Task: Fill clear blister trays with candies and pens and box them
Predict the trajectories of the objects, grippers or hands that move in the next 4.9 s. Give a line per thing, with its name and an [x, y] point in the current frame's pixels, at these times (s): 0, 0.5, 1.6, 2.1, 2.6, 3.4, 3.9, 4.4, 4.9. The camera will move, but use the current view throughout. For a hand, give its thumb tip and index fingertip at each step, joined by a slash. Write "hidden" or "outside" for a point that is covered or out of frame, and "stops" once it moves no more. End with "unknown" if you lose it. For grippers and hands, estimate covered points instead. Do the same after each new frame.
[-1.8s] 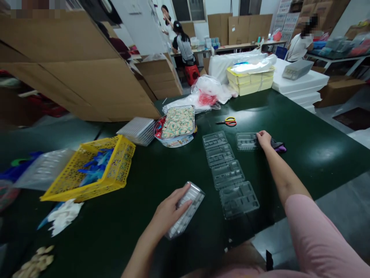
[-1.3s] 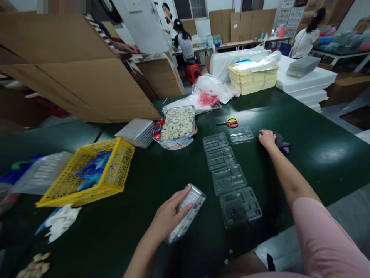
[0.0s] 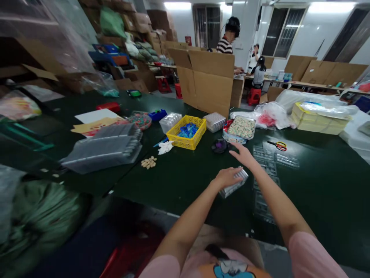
right hand: [231, 154]/[230, 145] [248, 182]/[245, 173] [248, 183]/[245, 177] [249, 182]/[244, 177] [249, 183]/[248, 179] [249, 182]/[248, 179] [250, 182]/[248, 178] [249, 183]/[248, 179] [249, 186]/[249, 183]

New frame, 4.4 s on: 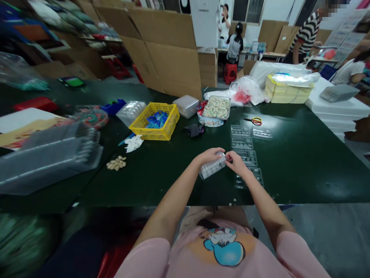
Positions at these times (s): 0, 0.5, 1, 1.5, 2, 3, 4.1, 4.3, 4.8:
clear blister tray: hidden hidden [213, 176] [267, 151] [266, 149] [262, 147] [264, 149] stops
red candy packet: [202, 107] [202, 107] [202, 107] [202, 107] [202, 105] [220, 90] [201, 106] stops
left hand: [221, 157]/[225, 153] [220, 158]/[224, 153] [217, 155]/[217, 149] [219, 157]/[220, 151] [201, 113]/[201, 112] [222, 85]/[220, 86] [199, 103]/[199, 106] [201, 111]/[199, 114] [215, 151]/[216, 149]
right hand: [226, 162]/[225, 159] [227, 165]/[226, 163] [231, 170]/[228, 166] [281, 145]/[281, 146] [279, 149]/[279, 148] [278, 147]/[275, 145] [277, 149]/[276, 148] [277, 148]/[277, 148] [243, 149]/[241, 144]

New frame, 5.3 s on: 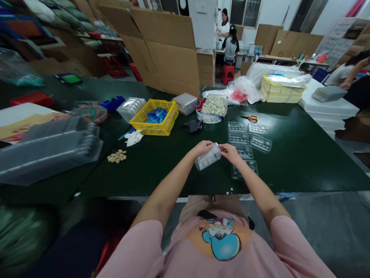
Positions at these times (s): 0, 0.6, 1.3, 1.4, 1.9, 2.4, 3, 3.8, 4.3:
clear blister tray: hidden hidden hidden hidden hidden hidden [258, 166] [265, 151] [263, 148]
clear blister tray: hidden hidden hidden [211, 163] [223, 166] [237, 173] [226, 162] [230, 165] [236, 167]
left hand: [213, 146]/[215, 147] [216, 146]/[218, 143] [216, 146]/[219, 143] [215, 145]/[218, 141] [217, 142]/[219, 141] [235, 162]/[232, 164] [219, 153]/[216, 156] [222, 154]/[219, 158] [229, 156]/[226, 160]
right hand: [219, 153]/[216, 146] [220, 152]/[219, 148] [224, 156]/[221, 151] [225, 158]/[221, 153] [237, 156]/[234, 150] [239, 156]/[234, 153] [269, 152]/[271, 146] [277, 150]/[276, 147] [273, 142]/[274, 140]

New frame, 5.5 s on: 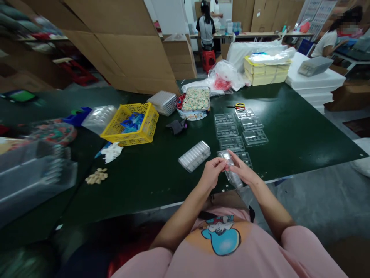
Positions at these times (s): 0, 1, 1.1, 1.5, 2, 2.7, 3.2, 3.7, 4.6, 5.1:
clear blister tray: hidden [270, 156] [267, 155] [263, 151] [264, 147] stops
clear blister tray: [231, 169] [230, 164] [230, 164] [232, 165] [234, 169] [284, 167] [266, 171] [271, 169] [274, 163] [274, 163]
left hand: [228, 161]/[227, 165] [225, 158]/[224, 162] [225, 158]/[224, 162] [226, 159]/[225, 162] [233, 163]/[230, 164] [230, 165]/[230, 166] [229, 167]/[229, 167] [229, 168]/[230, 168] [170, 174]/[162, 168] unknown
right hand: [229, 167]/[227, 150] [272, 154]/[284, 151] [269, 156]/[281, 151] [263, 154]/[274, 147] [234, 176]/[237, 156] [278, 169]/[295, 169] [261, 175]/[275, 168] [265, 170]/[280, 168] [243, 129]/[242, 123] [228, 107]/[227, 109]

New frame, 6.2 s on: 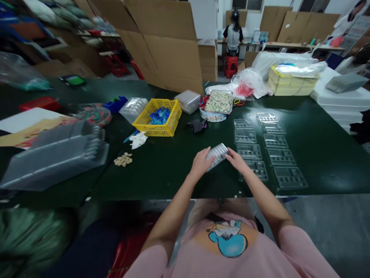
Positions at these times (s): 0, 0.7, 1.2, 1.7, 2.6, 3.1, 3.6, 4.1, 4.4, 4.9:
stack of clear blister trays: [216, 157] [216, 167] [215, 167] [215, 168] [218, 167] [219, 167] [212, 168] [226, 167] [255, 170] [245, 168]
left hand: [213, 157]/[212, 149] [218, 159]/[207, 151] [216, 160]/[207, 151] [216, 160]/[207, 151] [220, 160]/[210, 150] [222, 159]/[212, 149] [211, 161]/[204, 152] [220, 154]/[227, 153] [247, 153]/[254, 160] [239, 154]/[246, 159]
right hand: [224, 155]/[225, 147] [219, 160]/[216, 156] [218, 160]/[215, 158] [219, 161]/[218, 156] [222, 159]/[224, 147] [221, 157]/[218, 150] [221, 164]/[214, 149] [232, 159]/[232, 146] [264, 158]/[265, 146] [362, 160]/[358, 160]

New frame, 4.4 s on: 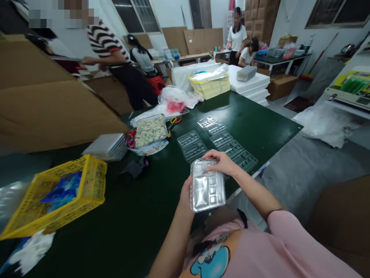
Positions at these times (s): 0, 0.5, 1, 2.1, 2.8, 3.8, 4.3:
stack of clear blister trays: [208, 185] [204, 185] [209, 185] [209, 239] [213, 237] [209, 201] [216, 202]
clear blister tray: hidden [261, 134] [262, 148] stops
left hand: [193, 174]/[206, 174] [191, 177]/[199, 178] [197, 179]/[205, 175] [199, 205]/[199, 201] [201, 203]/[203, 202] [201, 178]/[199, 176] [204, 175]/[205, 171]
right hand: [205, 172]/[203, 160] [273, 127]/[273, 128] [268, 141]/[268, 140] [206, 204]/[197, 203] [219, 199]/[211, 197] [251, 128]/[250, 127] [219, 161]/[213, 158]

